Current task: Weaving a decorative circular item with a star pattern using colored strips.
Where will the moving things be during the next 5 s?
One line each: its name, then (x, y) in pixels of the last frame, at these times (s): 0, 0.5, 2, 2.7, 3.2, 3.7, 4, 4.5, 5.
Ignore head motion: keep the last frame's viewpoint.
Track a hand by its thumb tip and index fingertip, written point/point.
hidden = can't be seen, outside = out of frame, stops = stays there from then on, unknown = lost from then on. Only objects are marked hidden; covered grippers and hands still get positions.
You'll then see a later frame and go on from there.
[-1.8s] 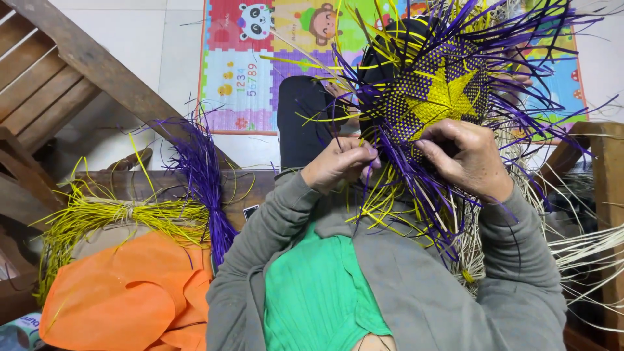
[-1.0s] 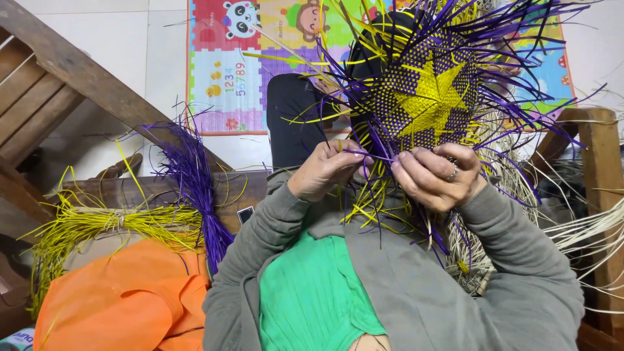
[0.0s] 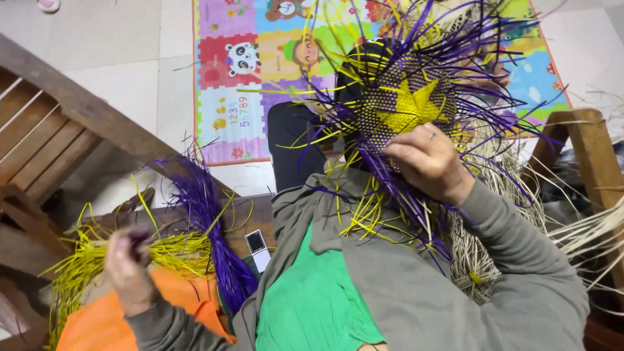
purple and yellow woven disc with star: (411, 109) (400, 116) (405, 109) (405, 109) (397, 130) (382, 122) (343, 115) (241, 137) (218, 141)
left hand: (122, 243)/(141, 231) (349, 176)/(363, 182) (365, 167)/(362, 187) (367, 163)/(366, 186) (291, 195)/(301, 203) (99, 290)/(109, 287) (177, 267)/(182, 269) (187, 256)/(183, 263) (194, 256)/(188, 265)
right hand: (394, 151)/(387, 148) (402, 158)/(397, 154) (385, 159)/(391, 157) (381, 158)/(382, 155) (397, 139)/(396, 134) (385, 133)/(367, 108) (328, 106)/(328, 106) (233, 160)/(242, 155) (194, 175)/(204, 169)

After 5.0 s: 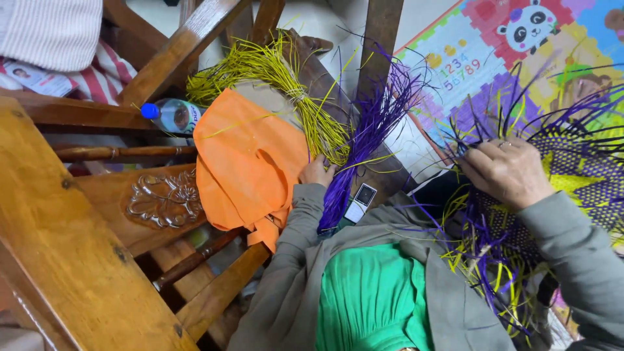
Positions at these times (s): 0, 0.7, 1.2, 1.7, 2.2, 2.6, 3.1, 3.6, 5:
purple and yellow woven disc with star: (565, 183) (481, 218) (455, 237) stops
orange fabric bag: (249, 164) (249, 164) (279, 194) (309, 215) (329, 213) (336, 211) (320, 224) (324, 236) (328, 244)
left hand: (333, 166)/(323, 165) (332, 222)/(322, 216) (308, 257)/(291, 257) (384, 267)/(387, 259) (324, 250)/(318, 236) (340, 223)/(308, 211) (343, 229)/(324, 213) (345, 245)/(338, 232) (364, 349)/(366, 335)
right hand: (465, 155)/(480, 161) (399, 227)/(398, 225) (374, 267)/(365, 246) (379, 265)/(368, 227) (376, 260)/(381, 248) (389, 247)/(381, 230) (389, 227)/(391, 216) (406, 244)/(396, 256) (388, 251)/(387, 237)

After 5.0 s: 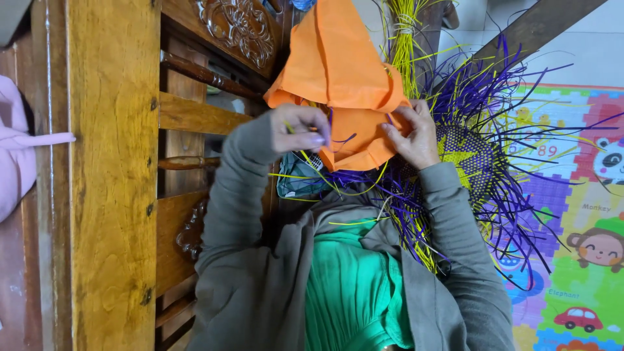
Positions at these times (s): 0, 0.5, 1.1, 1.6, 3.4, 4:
purple and yellow woven disc with star: (453, 164) (453, 164) (453, 164) (453, 164) (551, 247) (553, 211)
orange fabric bag: (336, 86) (347, 11) stops
short purple strip: (339, 141) (378, 134) (447, 113) (449, 84) hidden hidden
left hand: (322, 140)/(329, 139) (349, 130)/(362, 119) (346, 110)/(351, 102) (376, 107)/(381, 111) (382, 12)/(388, 14) (434, 127)/(441, 128)
right hand: (384, 126)/(391, 112) (411, 141)/(404, 147) (470, 105)/(461, 99) (451, 81)/(450, 86) outside (533, 166)/(554, 140)

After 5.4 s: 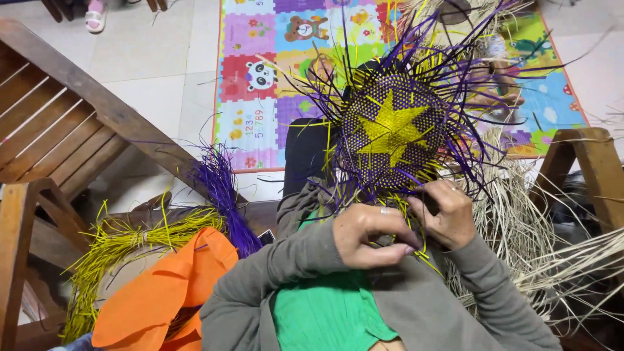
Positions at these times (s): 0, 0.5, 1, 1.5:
purple and yellow woven disc with star: (392, 129) (418, 134) (430, 133) (425, 131)
left hand: (406, 249)/(414, 247) (370, 216)/(377, 209) (369, 193)/(374, 186) (415, 203)/(421, 199)
right hand: (411, 198)/(417, 190) (457, 206)/(457, 205) (499, 214)/(495, 195) (444, 175)/(425, 160)

